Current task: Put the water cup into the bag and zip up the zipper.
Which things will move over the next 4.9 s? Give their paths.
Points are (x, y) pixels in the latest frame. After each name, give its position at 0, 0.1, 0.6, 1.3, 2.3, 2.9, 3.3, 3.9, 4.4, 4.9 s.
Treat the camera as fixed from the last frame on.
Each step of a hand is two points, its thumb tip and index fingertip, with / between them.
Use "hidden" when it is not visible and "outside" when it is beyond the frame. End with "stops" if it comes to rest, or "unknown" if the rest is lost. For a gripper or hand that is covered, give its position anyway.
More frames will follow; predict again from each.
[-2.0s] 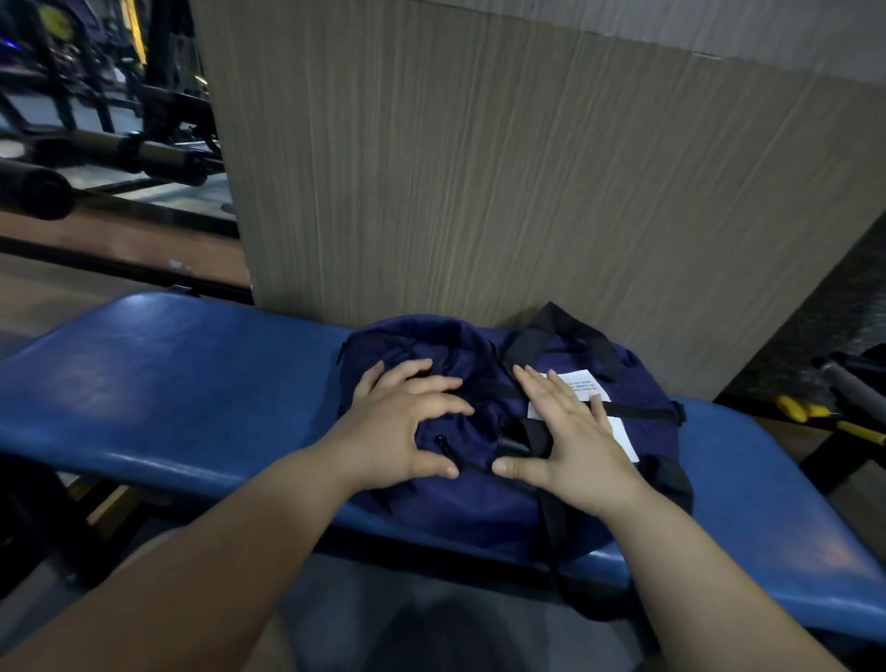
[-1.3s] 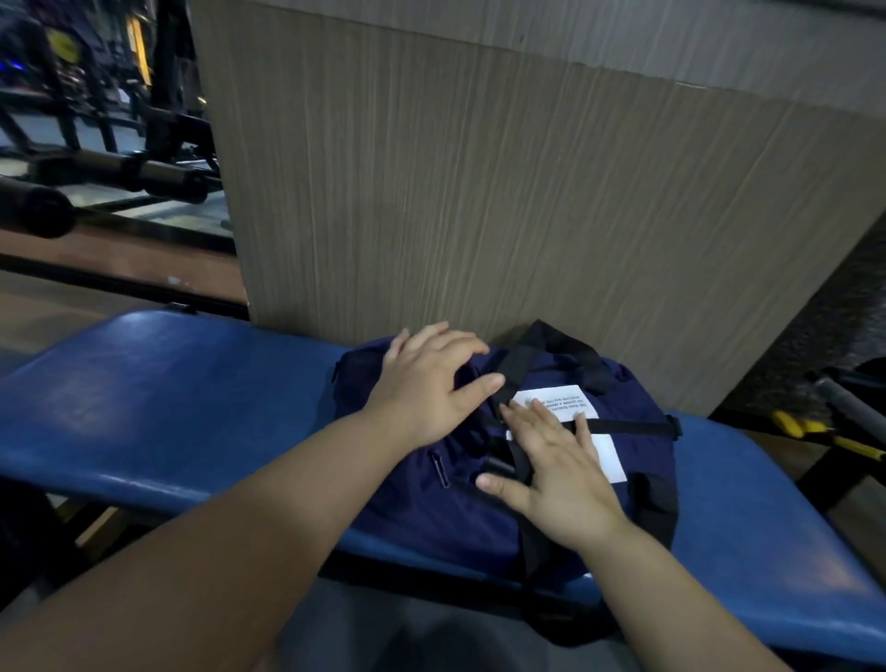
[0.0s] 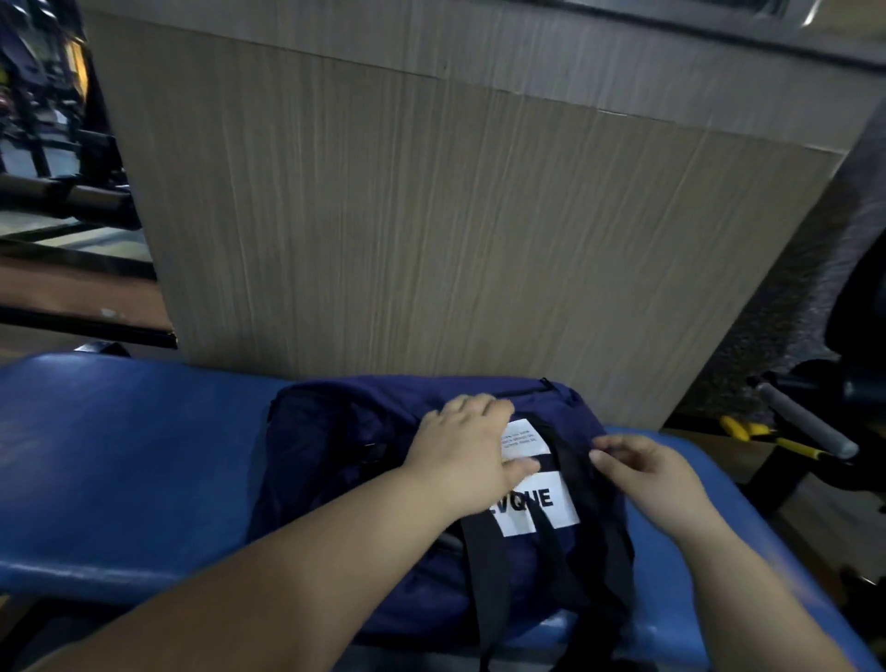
left hand: (537, 459)/(511, 403) (549, 494)/(522, 420) (538, 421)/(513, 391) (555, 391)/(528, 388) (562, 398)/(558, 396) (569, 413)/(564, 395) (560, 408)/(558, 395) (541, 388)/(529, 403) (471, 385)/(459, 399) (466, 389)/(442, 400)
right hand: (581, 458)/(589, 451) (582, 433)/(585, 422) (536, 443)/(531, 427) (569, 411)/(559, 404) (590, 411)/(575, 411) (590, 406)/(580, 409) (575, 408)/(570, 410) (585, 407)/(574, 409) (578, 412)/(569, 416) (588, 412)/(577, 424)

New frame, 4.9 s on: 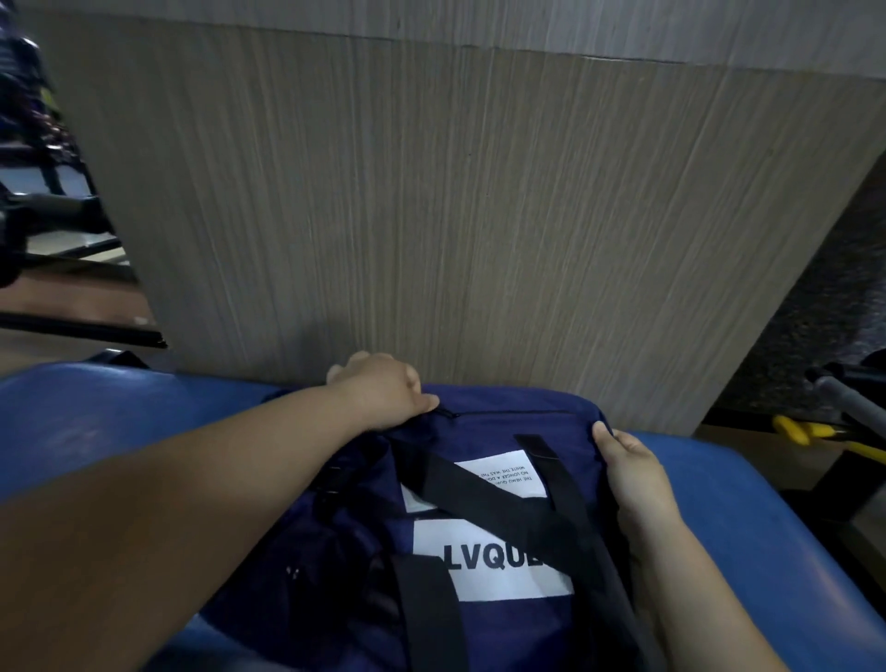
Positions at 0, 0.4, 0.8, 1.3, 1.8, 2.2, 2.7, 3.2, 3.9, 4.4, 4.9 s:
navy blue duffel bag: (422, 529) (430, 541) (434, 536) (433, 537) (429, 527) (427, 530) (429, 529) (431, 528) (435, 413) (401, 459) (405, 458)
left hand: (442, 397)/(414, 410) (417, 425)/(379, 413) (396, 456)/(346, 459) (357, 526)/(320, 523) (339, 538)/(313, 497) (312, 504)/(293, 476) (321, 509)/(313, 469) (320, 468)/(325, 464) (166, 200)/(176, 211) (219, 294)/(191, 259) (388, 409)/(392, 350)
right hand: (593, 420)/(581, 433) (611, 473)/(607, 473) (613, 524)/(612, 537) (648, 504)/(640, 528) (658, 479)/(655, 501) (642, 514)/(699, 469) (657, 468)/(661, 472) (635, 466)/(656, 472) (698, 308)/(713, 314) (592, 382)/(612, 379) (436, 379)/(463, 344)

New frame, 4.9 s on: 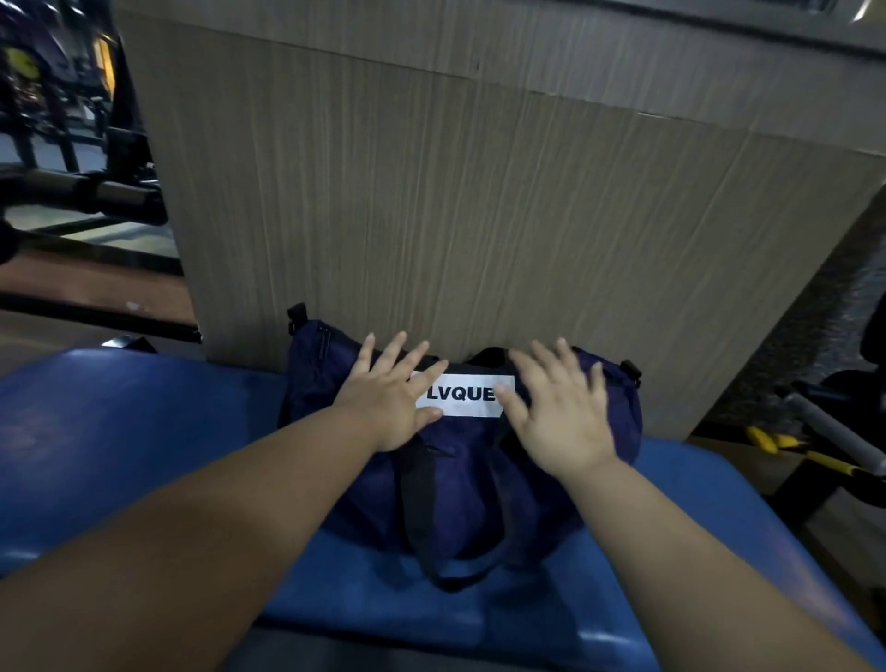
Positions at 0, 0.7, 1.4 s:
left hand: (443, 405)/(443, 352) (484, 400)/(471, 357) (504, 415)/(490, 383)
right hand: (499, 380)/(511, 350) (494, 400)/(521, 361) (525, 443)/(538, 413)

